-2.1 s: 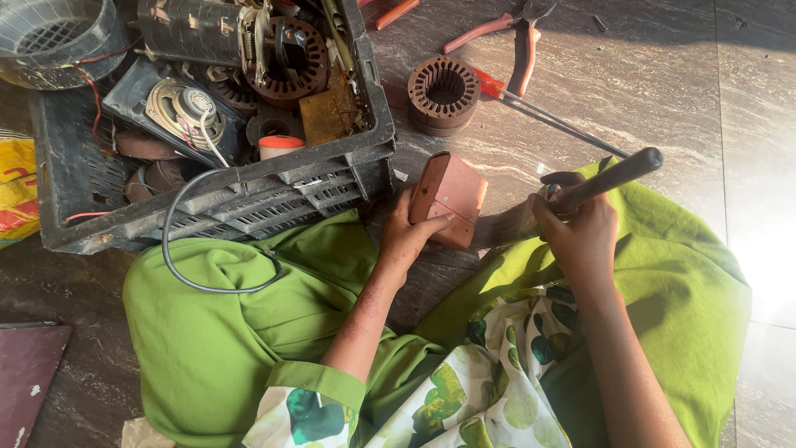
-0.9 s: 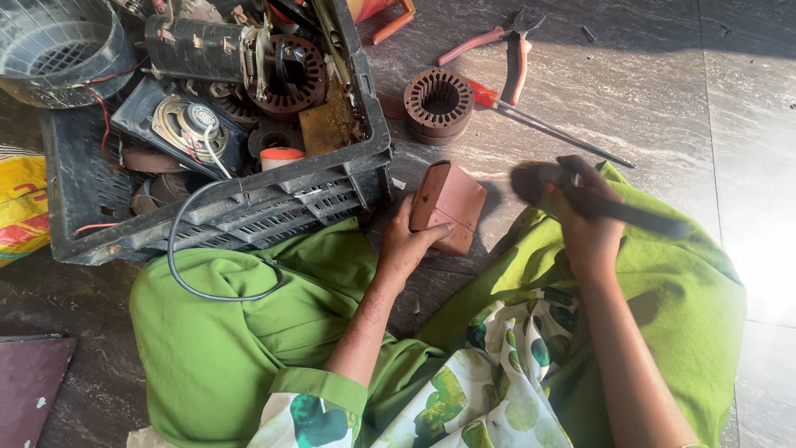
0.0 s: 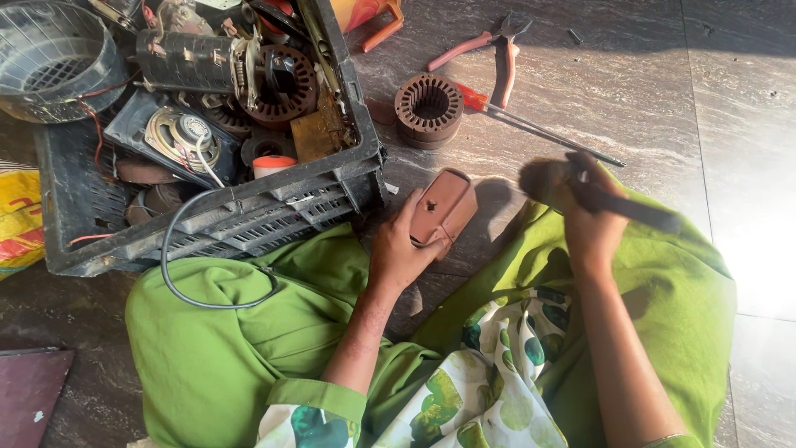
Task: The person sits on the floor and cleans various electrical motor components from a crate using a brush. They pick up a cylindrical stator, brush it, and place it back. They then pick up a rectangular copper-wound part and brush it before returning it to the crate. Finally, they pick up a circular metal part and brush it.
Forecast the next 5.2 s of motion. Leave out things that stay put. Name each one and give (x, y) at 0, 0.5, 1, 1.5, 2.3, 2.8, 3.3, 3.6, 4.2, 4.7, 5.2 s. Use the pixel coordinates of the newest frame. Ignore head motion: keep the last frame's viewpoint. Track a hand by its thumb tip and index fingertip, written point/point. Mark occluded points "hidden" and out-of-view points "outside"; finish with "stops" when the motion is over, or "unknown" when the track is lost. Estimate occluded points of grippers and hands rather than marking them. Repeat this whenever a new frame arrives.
salmon-pink rectangular metal box: (443, 209) (460, 222) (455, 227) (458, 223) (437, 220) (416, 217) (421, 235) (418, 237) (425, 241) (433, 247) (439, 254)
paintbrush with red handle: (590, 195) (604, 190) (546, 209) (594, 198) (545, 220) (497, 236) (547, 215) (523, 218) (556, 199) (546, 216) (562, 204)
left hand: (446, 239)/(421, 183) (449, 257)/(446, 197) (451, 257)/(443, 199) (452, 254)/(447, 198) (420, 225)/(415, 186) (440, 220)/(407, 195) (413, 222)/(401, 197) (414, 224)/(403, 199) (419, 230)/(412, 203) (430, 238)/(423, 207) (455, 249)/(415, 191)
right hand: (559, 183)/(577, 155) (577, 178)/(602, 158) (527, 202)/(528, 178) (586, 189)/(586, 166) (530, 210)/(524, 194) (488, 224)/(472, 213) (517, 208)/(520, 188) (512, 210)/(512, 188) (538, 196)/(541, 172) (519, 212)/(530, 183) (533, 210)/(539, 179)

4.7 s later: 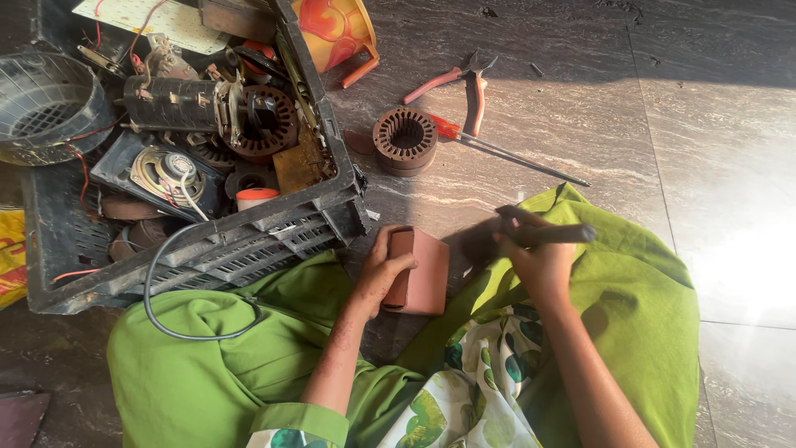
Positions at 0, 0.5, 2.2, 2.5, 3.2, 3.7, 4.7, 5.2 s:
salmon-pink rectangular metal box: (417, 270) (423, 276) (252, 178) (253, 181) (28, 162) stops
paintbrush with red handle: (522, 235) (535, 222) (537, 229) (523, 220) (481, 216) stops
black plastic crate of parts: (190, 159) (190, 159) (190, 159) (190, 159) (197, 131) (159, 135) (140, 113) (145, 116)
left hand: (414, 261)/(407, 231) (439, 271)/(398, 215) (339, 197)/(321, 177) (347, 200)/(329, 197) (129, 243)/(90, 232) (60, 218)/outside (296, 208)/(234, 160) (277, 201)/(233, 193)
right hand: (497, 232)/(506, 204) (510, 230)/(514, 200) (543, 237)/(531, 216) (544, 226)/(537, 216) (360, 138)/(379, 105) (330, 166)/(348, 115) (302, 78)/(307, 78) (282, 77)/(292, 80)

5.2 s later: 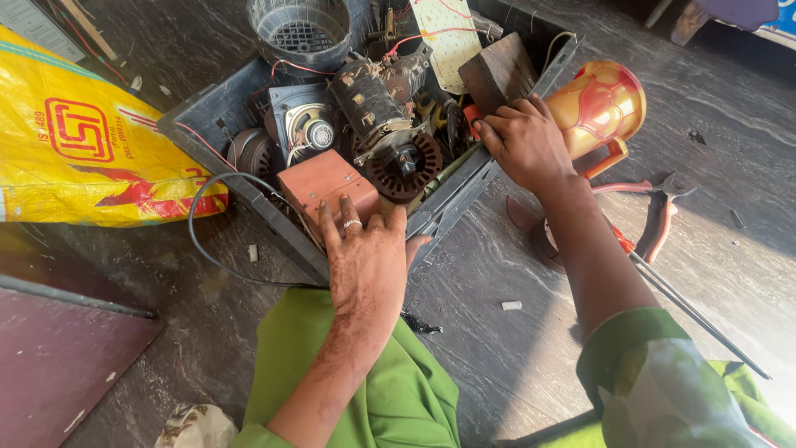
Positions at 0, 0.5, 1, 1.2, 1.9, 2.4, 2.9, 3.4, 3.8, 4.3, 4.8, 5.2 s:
black plastic crate of parts: (371, 124) (384, 126) (395, 123) (397, 124) (384, 129) (392, 167) (393, 182) (401, 190) stops
round perforated metal motor cover: hidden hidden (401, 166) (401, 166) (401, 166) (401, 166) (401, 166) (361, 239) (436, 118) (470, 125) (542, 303) (610, 398)
left hand: (425, 238)/(389, 211) (400, 228)/(366, 217) (243, 206)/(255, 174) (241, 205)/(254, 156) (366, 157)/(342, 113) (313, 150)/(286, 114) (293, 121)/(261, 97) (300, 127)/(274, 123) (291, 125)/(272, 122) (294, 129)/(274, 132) (266, 120)/(240, 98) (585, 431)/(562, 341)
right hand: (479, 124)/(482, 127) (464, 123)/(476, 136) (380, 189)/(411, 200) (386, 192)/(419, 180) (528, 156)/(548, 182) (481, 292)/(508, 310) (477, 299)/(482, 298) (365, 238)/(372, 202) (443, 132)/(461, 124) (478, 123)/(499, 123) (534, 361)/(558, 376) (569, 440)/outside

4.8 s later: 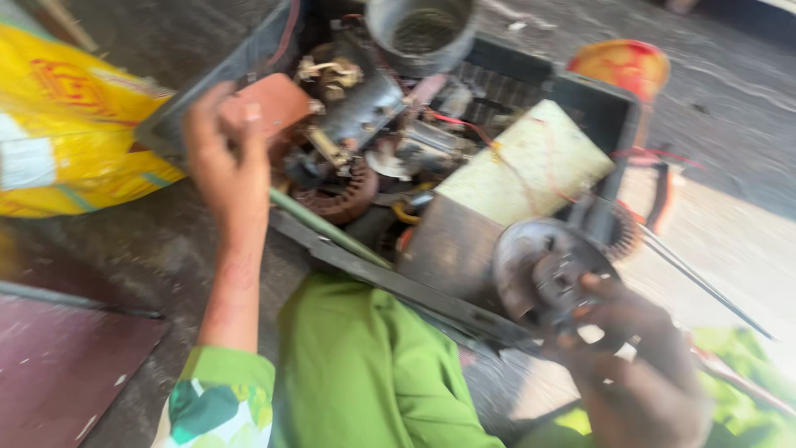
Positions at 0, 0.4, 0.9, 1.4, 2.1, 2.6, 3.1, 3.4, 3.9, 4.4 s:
round perforated metal motor cover: (556, 280) (626, 371) (632, 376) (572, 367) (585, 391) (568, 386) (558, 386) (562, 388) (552, 371) (553, 366)
long screwdriver with red handle: (687, 268) (687, 268) (687, 268) (687, 268) (687, 268) (687, 268) (664, 256) (658, 257) outside outside
left hand: (263, 110)/(233, 88) (608, 404)/(579, 317) (514, 323)/(544, 298) (520, 315)/(577, 287) (568, 351)/(603, 322) (547, 330)/(580, 322) (537, 329)/(569, 323) (539, 334)/(568, 328) (533, 319)/(563, 320) (539, 315)/(569, 316)
right hand: (550, 339)/(576, 352) (585, 415)/(605, 434) (584, 416)/(605, 438) (561, 413)/(601, 382) (560, 408)/(587, 366) (555, 400)/(582, 359) (665, 269)/(686, 247) (675, 271)/(678, 269) (757, 372)/(756, 361) (699, 393)/(695, 383)

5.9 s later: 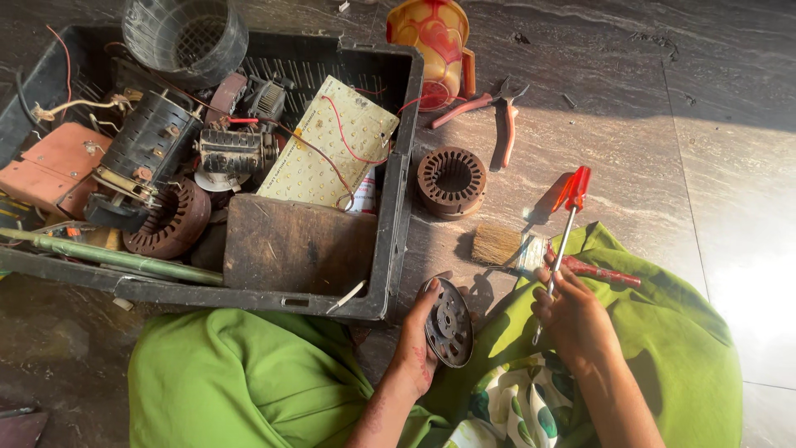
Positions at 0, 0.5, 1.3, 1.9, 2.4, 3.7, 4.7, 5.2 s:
paintbrush with red handle: (547, 258) (547, 258) (547, 258) (607, 228) (515, 294) (512, 301) (509, 307) (517, 294)
round perforated metal motor cover: (446, 324) (445, 323) (454, 311) (450, 300) (441, 278) (439, 277) (427, 270) (439, 277)
long screwdriver with red handle: (561, 253) (600, 246) (663, 221) stops
left hand: (432, 284)/(455, 287) (428, 282)/(455, 292) (421, 270)/(459, 261) (409, 251)/(457, 242) (421, 223)/(455, 215) (441, 233)/(415, 205) (414, 223)/(405, 203) (442, 237)/(421, 204)
right hand: (558, 273)/(552, 256) (572, 277)/(570, 258) (559, 259)/(585, 227) (602, 229)/(627, 213) (515, 314)/(512, 286) (508, 309)/(518, 297) (511, 319)/(509, 305) (512, 306)/(516, 290)

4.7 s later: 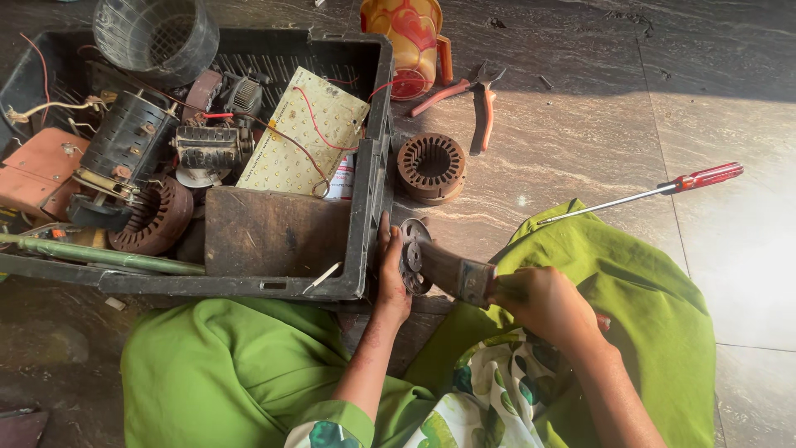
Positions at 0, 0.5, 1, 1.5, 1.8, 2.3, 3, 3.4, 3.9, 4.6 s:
paintbrush with red handle: (493, 286) (499, 272) (489, 306) (486, 294) (513, 278) (543, 287) (458, 249) (484, 225) (503, 207) (467, 234)
left hand: (397, 210)/(389, 192) (425, 222)/(405, 192) (409, 220)/(397, 190) (417, 222)/(396, 191) (392, 218)/(391, 195) (382, 219)/(402, 203) (396, 216)/(415, 210) (394, 218)/(411, 209) (392, 221)/(409, 212) (376, 227)/(406, 217)
right hand: (499, 300)/(498, 287) (499, 287)/(503, 272) (495, 325)/(488, 304) (496, 309)/(493, 295) (522, 295)/(510, 288) (563, 285)/(516, 290) (493, 259)/(472, 234) (473, 249)/(498, 224) (476, 229)/(495, 218) (445, 250)/(453, 234)

